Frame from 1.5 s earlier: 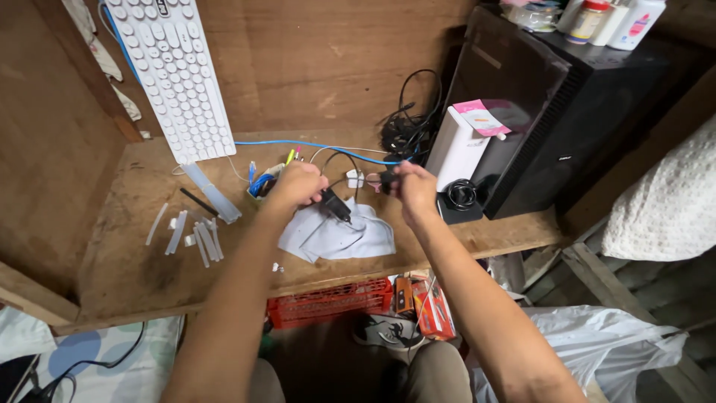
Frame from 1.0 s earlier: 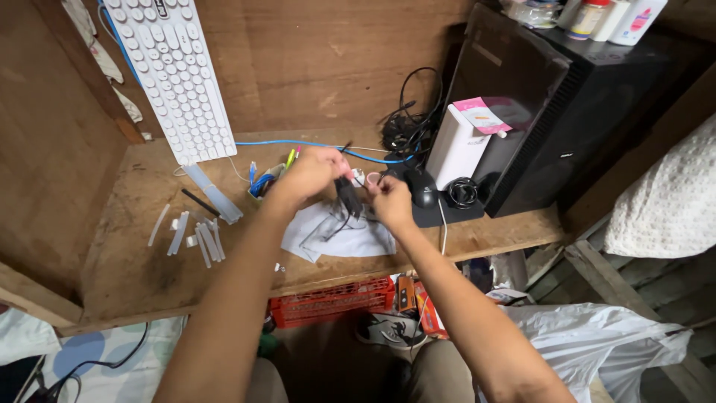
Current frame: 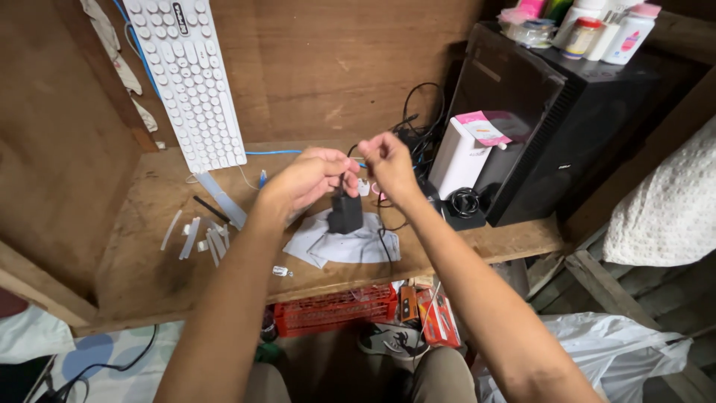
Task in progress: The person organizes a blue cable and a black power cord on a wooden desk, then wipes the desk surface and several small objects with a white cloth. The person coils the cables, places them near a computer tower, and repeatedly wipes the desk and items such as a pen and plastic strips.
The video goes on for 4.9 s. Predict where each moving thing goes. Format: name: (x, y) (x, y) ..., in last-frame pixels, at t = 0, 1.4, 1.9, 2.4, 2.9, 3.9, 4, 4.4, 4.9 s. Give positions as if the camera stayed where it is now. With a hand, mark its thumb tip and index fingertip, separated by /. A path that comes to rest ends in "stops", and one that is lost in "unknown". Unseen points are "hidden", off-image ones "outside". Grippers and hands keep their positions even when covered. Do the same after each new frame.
black power adapter with cord: (346, 213) (342, 210) (322, 224) (345, 217) (316, 225) (336, 212) (330, 206) (319, 234) (331, 228)
left hand: (350, 160)/(356, 167) (346, 156)/(352, 156) (335, 177)/(336, 189) (350, 160)/(362, 162) (330, 177)/(331, 190) (332, 154)/(344, 158) (320, 150)/(334, 155) (335, 187)/(344, 204) (342, 170)/(353, 181)
right hand: (359, 145)/(364, 150) (352, 205)/(336, 194) (335, 199)/(339, 200) (347, 187)/(345, 186) (335, 189)/(337, 197) (343, 184)/(339, 198) (335, 191)/(339, 208) (342, 196)/(340, 195) (348, 171)/(345, 182)

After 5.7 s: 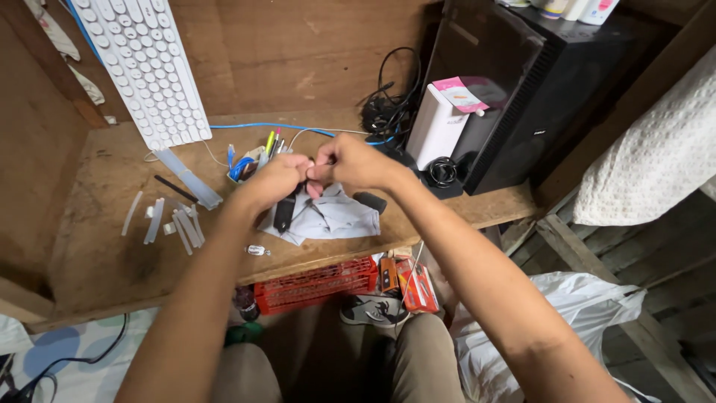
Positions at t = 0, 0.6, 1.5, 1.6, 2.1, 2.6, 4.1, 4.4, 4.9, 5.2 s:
black power adapter with cord: (284, 212) (310, 207) (298, 199) (299, 201) (298, 212) (314, 193) (465, 183) (471, 186) (463, 185) (469, 187)
left hand: (312, 169)/(320, 186) (319, 143)/(329, 159) (313, 146)/(319, 157) (311, 146)/(318, 157) (312, 157)/(316, 155) (311, 159)/(319, 152) (477, 199)/(462, 175) (468, 202)/(462, 183) (464, 197)/(459, 176) (465, 196)/(455, 170)
right hand: (310, 179)/(315, 182) (322, 143)/(315, 139) (321, 163)/(319, 153) (314, 167)/(315, 147) (315, 168)/(322, 160) (323, 158)/(325, 158) (482, 186)/(486, 194) (477, 191)/(481, 200) (478, 190)/(491, 191) (482, 198)/(486, 198)

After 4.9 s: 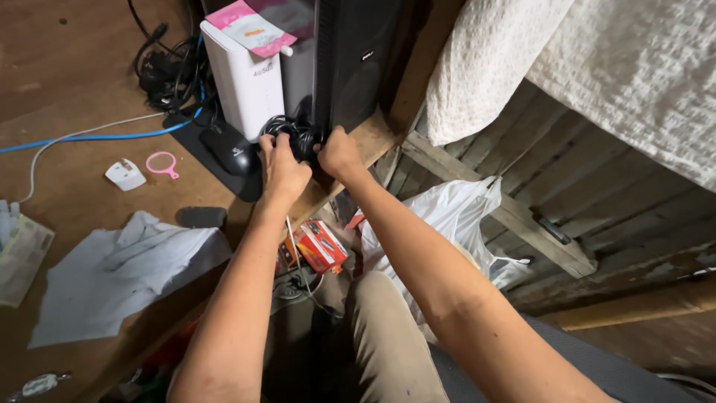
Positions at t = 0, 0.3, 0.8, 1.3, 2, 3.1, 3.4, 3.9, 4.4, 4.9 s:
black power adapter with cord: (299, 146) (304, 147) (303, 152) (309, 156) (301, 160) (246, 156) (242, 146) (234, 154) (243, 150) (243, 150)
black computer mouse: (228, 149) (228, 149) (228, 149) (228, 149) (228, 149) (185, 157) (180, 154) stops
left hand: (304, 161)/(288, 137) (303, 161)/(278, 134) (296, 162)/(280, 147) (302, 171)/(289, 152) (303, 174)/(286, 153) (250, 185)/(223, 149) (244, 181)/(213, 145) (239, 190)/(203, 154) (85, 290)/(34, 265) outside
right hand: (318, 144)/(332, 139) (325, 153)/(329, 150) (336, 147)/(333, 145) (342, 152)/(340, 151) (316, 154)/(314, 147) (241, 157)/(250, 132) (245, 156)/(256, 133) (240, 170)/(241, 133) (71, 276)/(81, 269) outside

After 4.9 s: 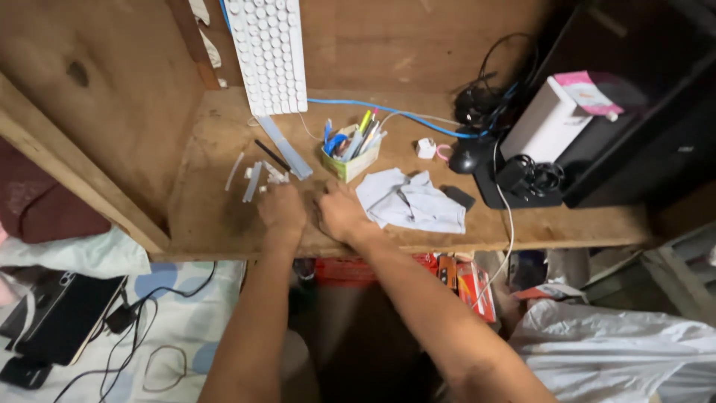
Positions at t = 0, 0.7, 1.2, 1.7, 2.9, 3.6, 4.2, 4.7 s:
white cloth: (416, 203) (416, 203) (416, 203) (416, 203) (425, 185) (411, 178) (421, 159) (407, 180)
black pen-like stick: (272, 154) (272, 154) (265, 143) (318, 119) (380, 132) (400, 171) (405, 181) hidden
bunch of short translucent plastic sticks: (262, 180) (246, 195) (259, 181) stops
left hand: (293, 204)/(285, 195) (287, 180)/(280, 162) (278, 165)/(266, 154) (327, 144)/(327, 142) (389, 154)/(387, 151) (397, 171)/(400, 175) (405, 185)/(408, 186) (388, 143)/(394, 134)
right hand: (318, 218)/(315, 201) (306, 198)/(308, 192) (305, 196)/(309, 192) (352, 159)/(351, 162) (441, 135)/(438, 145) (407, 145)/(406, 152) (425, 133)/(428, 136) (395, 146)/(395, 151)

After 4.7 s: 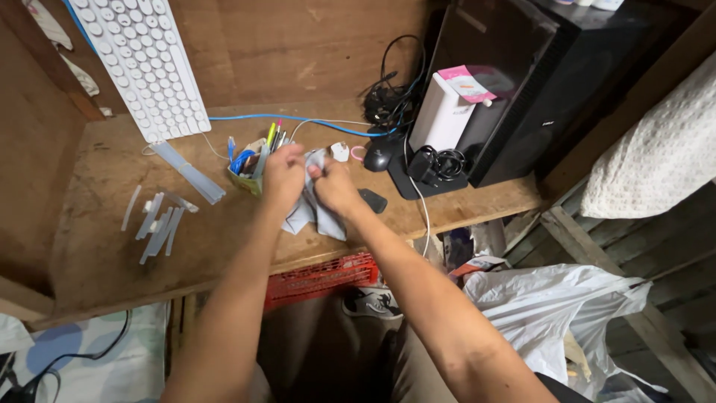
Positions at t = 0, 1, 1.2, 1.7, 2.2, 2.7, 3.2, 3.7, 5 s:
white cloth: (321, 196) (317, 206) (308, 191) (314, 198) (322, 201) (314, 201) (319, 207) (337, 204) (326, 205)
black pen-like stick: hidden hidden hidden (295, 182) (298, 175) (295, 182) (301, 182) (270, 161) (310, 176)
left hand: (297, 160)/(302, 149) (297, 170)/(301, 164) (293, 169)/(297, 181) (291, 170)/(290, 175) (298, 184)/(297, 173) (284, 167)/(285, 182) (303, 160)/(298, 174) (247, 143)/(252, 157) (316, 175)/(314, 173)
right hand: (305, 162)/(306, 167) (306, 175)/(309, 186) (302, 184)/(309, 185) (304, 191)/(312, 193) (309, 187)/(311, 191) (313, 195)/(319, 201) (300, 184)/(303, 191) (325, 192)/(328, 196) (320, 169)/(318, 182)

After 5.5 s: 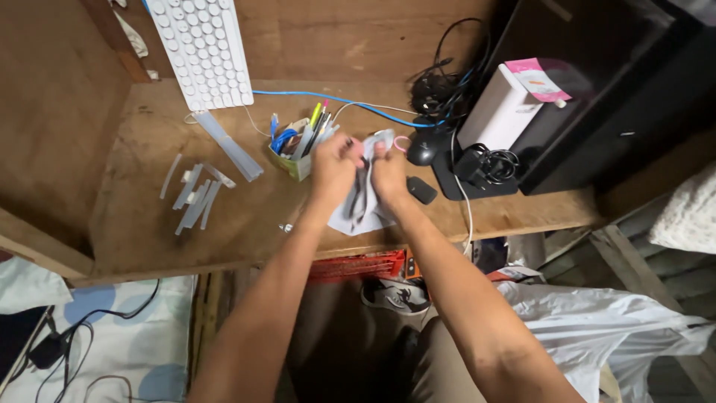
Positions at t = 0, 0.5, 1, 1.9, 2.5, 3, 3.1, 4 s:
black pen-like stick: (360, 168) (317, 105) (324, 102) (333, 126) stops
left hand: (360, 143)/(363, 148) (325, 108)/(315, 115) (315, 114)/(317, 115) (297, 146)/(297, 132) (211, 179)/(205, 174) (213, 173)/(224, 169) (217, 165)/(227, 160) (221, 177)/(228, 161)
right hand: (380, 142)/(373, 157) (308, 137)/(310, 127) (311, 117)/(312, 118) (316, 133)/(331, 142) (228, 194)/(240, 197) (231, 194)/(232, 176) (224, 185)/(235, 179) (219, 180)/(235, 181)

